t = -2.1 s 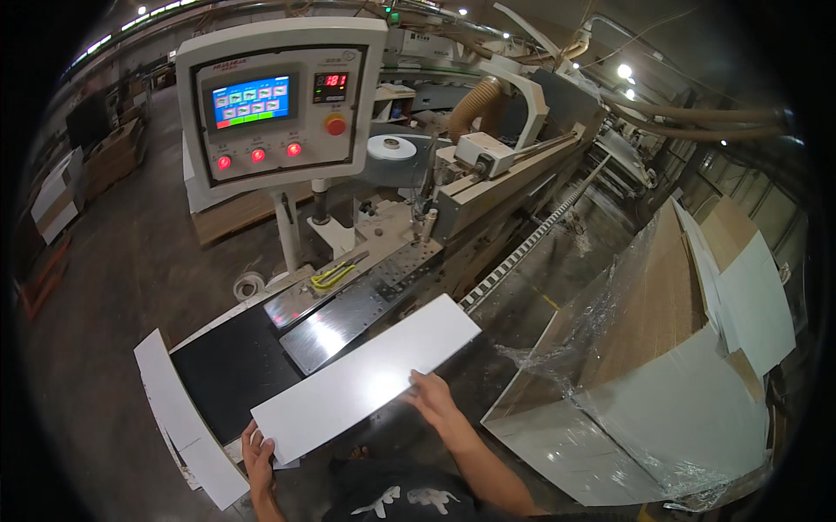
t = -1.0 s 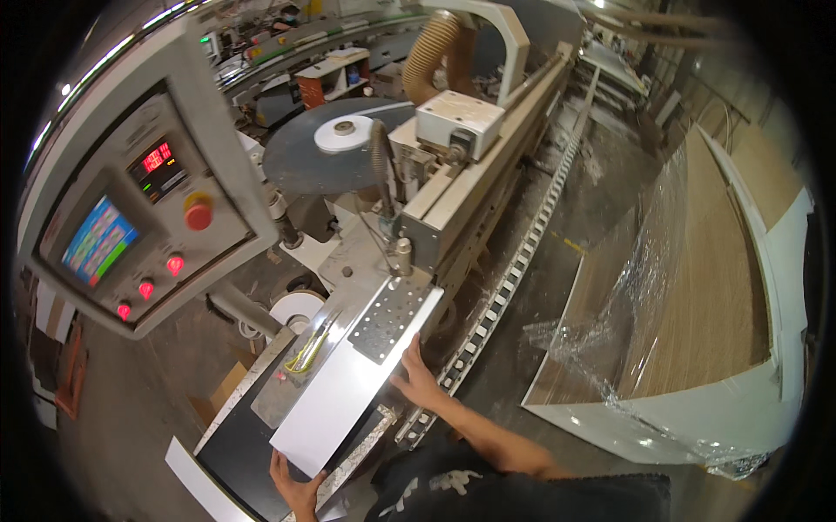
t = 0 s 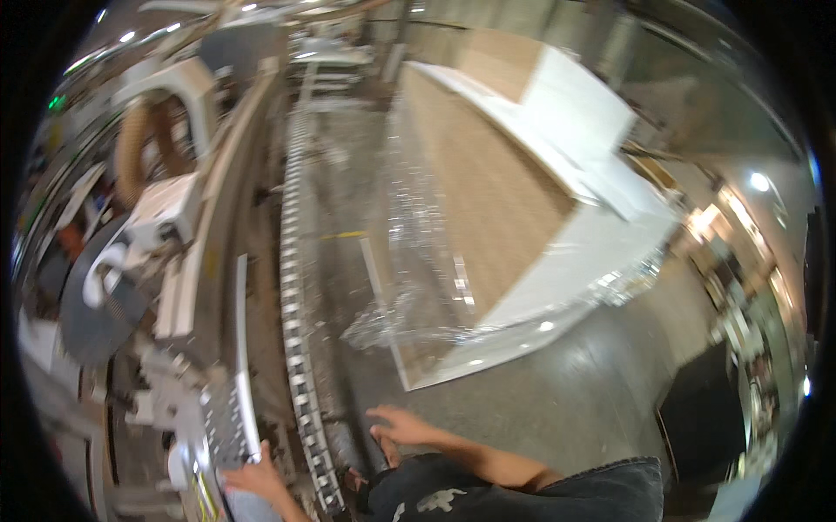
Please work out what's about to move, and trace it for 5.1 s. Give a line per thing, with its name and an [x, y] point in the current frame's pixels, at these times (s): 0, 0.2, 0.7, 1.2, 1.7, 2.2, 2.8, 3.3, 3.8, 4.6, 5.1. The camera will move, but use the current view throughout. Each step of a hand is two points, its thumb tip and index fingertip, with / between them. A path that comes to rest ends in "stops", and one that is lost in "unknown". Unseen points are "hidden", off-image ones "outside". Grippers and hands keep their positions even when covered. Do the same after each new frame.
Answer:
narrow white laminated board: [611, 183] [611, 183] [611, 183] [650, 203] [664, 289] outside outside [255, 515] [252, 473] [240, 371] hidden
left hand: [264, 448]/[225, 459] [305, 447]/[272, 444] [609, 268]/[618, 230] [626, 218]/[632, 212] [624, 389]/[643, 380] outside outside outside outside [278, 457]/[249, 458] [559, 298]/[565, 263]
right hand: [372, 430]/[368, 411] [397, 434]/[393, 415] [479, 398]/[472, 379] [529, 391]/[523, 380] [653, 315]/[608, 267] [422, 453]/[400, 426] [291, 502]/[276, 465] [288, 480]/[267, 453] [264, 436]/[249, 411] [397, 454]/[392, 435] [447, 426]/[435, 403]

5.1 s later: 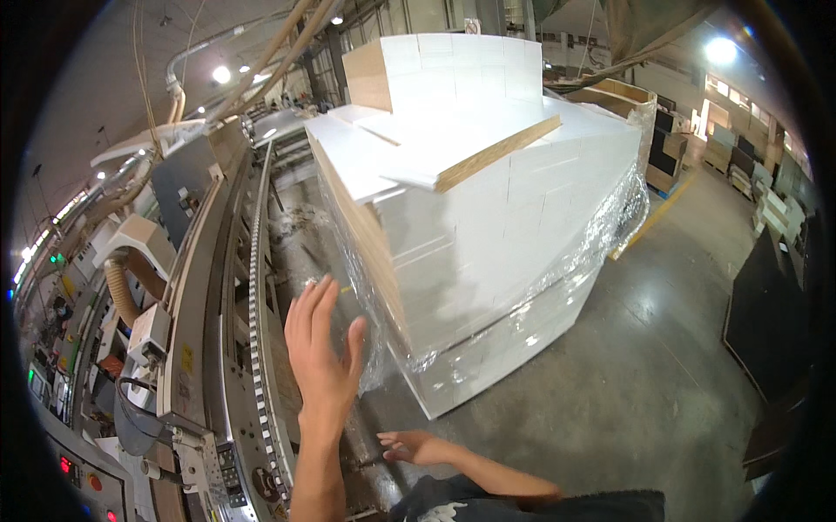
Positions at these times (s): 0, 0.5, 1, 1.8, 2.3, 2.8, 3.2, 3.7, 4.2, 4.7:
narrow white laminated board: [464, 154] [479, 149] [368, 264] outside outside outside [260, 512] [248, 460] [234, 416] hidden
left hand: [357, 322]/[331, 287] [432, 191]/[418, 177] [214, 487]/[186, 480] outside outside outside outside outside [274, 486]/[261, 484] [341, 335]/[331, 306]
right hand: [385, 456]/[379, 435] [465, 412]/[456, 400] [505, 308]/[429, 244] outside outside/[283, 512] [282, 521]/[276, 506] [269, 485]/[263, 475] [261, 434]/[258, 419] [337, 474]/[338, 460] [372, 438]/[368, 422]

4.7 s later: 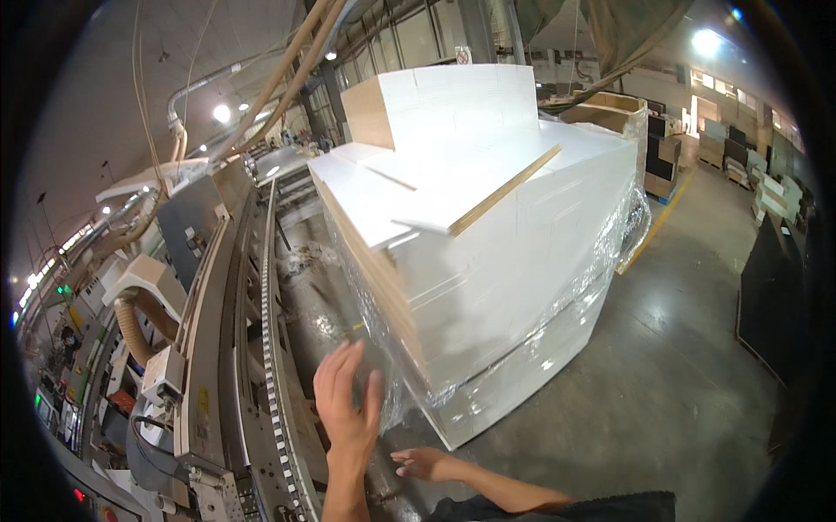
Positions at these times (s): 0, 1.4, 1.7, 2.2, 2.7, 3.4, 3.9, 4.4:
narrow white laminated board: [477, 185] outside outside outside outside [237, 493] [238, 457] hidden
right hand: [399, 471]/[393, 455] [376, 492]/[344, 453] outside outside outside [267, 477]/[261, 457] [348, 493]/[346, 477] [389, 474]/[386, 457]

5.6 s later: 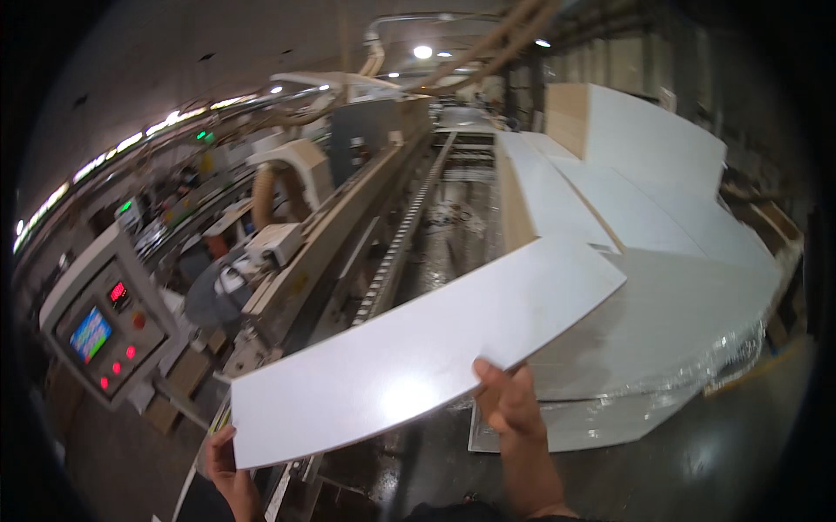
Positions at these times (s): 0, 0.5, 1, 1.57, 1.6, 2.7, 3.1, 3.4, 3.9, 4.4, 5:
narrow white laminated board: [431, 352] [264, 482] [241, 468] [248, 437] [252, 431] [300, 339] hidden hidden hidden hidden hidden
long white laminated board: [555, 202] [555, 202] [555, 202] [555, 202] [555, 202] [555, 202] [555, 202] [565, 213] [570, 238] stops
left hand: [241, 444]/[231, 428] outside outside outside outside [301, 421]/[282, 414] [409, 335]/[411, 308] [516, 171]/[520, 171] [539, 160]/[527, 154] [571, 144]/[557, 156] [544, 136]/[548, 136]
right hand: [473, 363]/[478, 325] [306, 464]/[305, 456] [278, 468]/[293, 434] [277, 454]/[295, 422] [278, 452]/[296, 420] [355, 367]/[363, 349] [528, 270]/[547, 246] [620, 254]/[639, 239] [642, 257]/[645, 251] [645, 275]/[644, 268] [643, 262]/[641, 257]

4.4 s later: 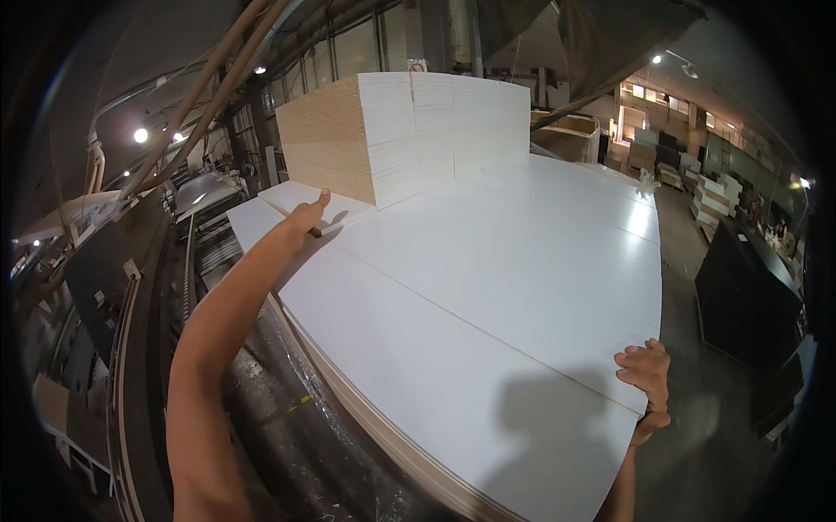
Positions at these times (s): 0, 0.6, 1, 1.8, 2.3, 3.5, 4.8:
narrow white laminated board: [307, 202] [300, 192] [183, 225] hidden hidden hidden hidden
left hand: [333, 190]/[315, 215] [285, 196]/[290, 193] [144, 359]/[154, 334] unknown
right hand: [668, 428]/[617, 378] [658, 413]/[609, 371] [646, 394]/[609, 360] unknown

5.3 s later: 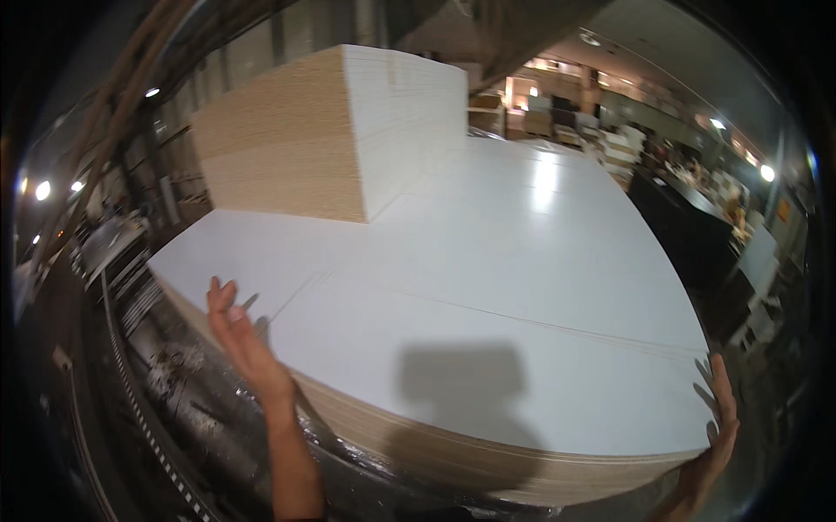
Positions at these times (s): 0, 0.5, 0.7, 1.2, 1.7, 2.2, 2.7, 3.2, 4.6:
long white laminated board: [483, 376] [644, 400] [644, 400] [644, 400] [644, 400] hidden hidden hidden hidden
left hand: [230, 309]/[230, 283] [259, 357]/[248, 323] [464, 413]/[418, 363] [591, 207]/[448, 236] [366, 182]/[319, 228] [320, 236]/[287, 269] [331, 224]/[303, 250] [339, 221]/[308, 247] [300, 185]/[304, 222]
right hand: [737, 416]/[714, 377] [747, 449]/[718, 392] [740, 415]/[715, 393] [736, 352]/[709, 344] [683, 257]/[658, 231] [657, 239]/[621, 234] [657, 216]/[629, 215] [612, 179]/[584, 180] [362, 192]/[349, 200]

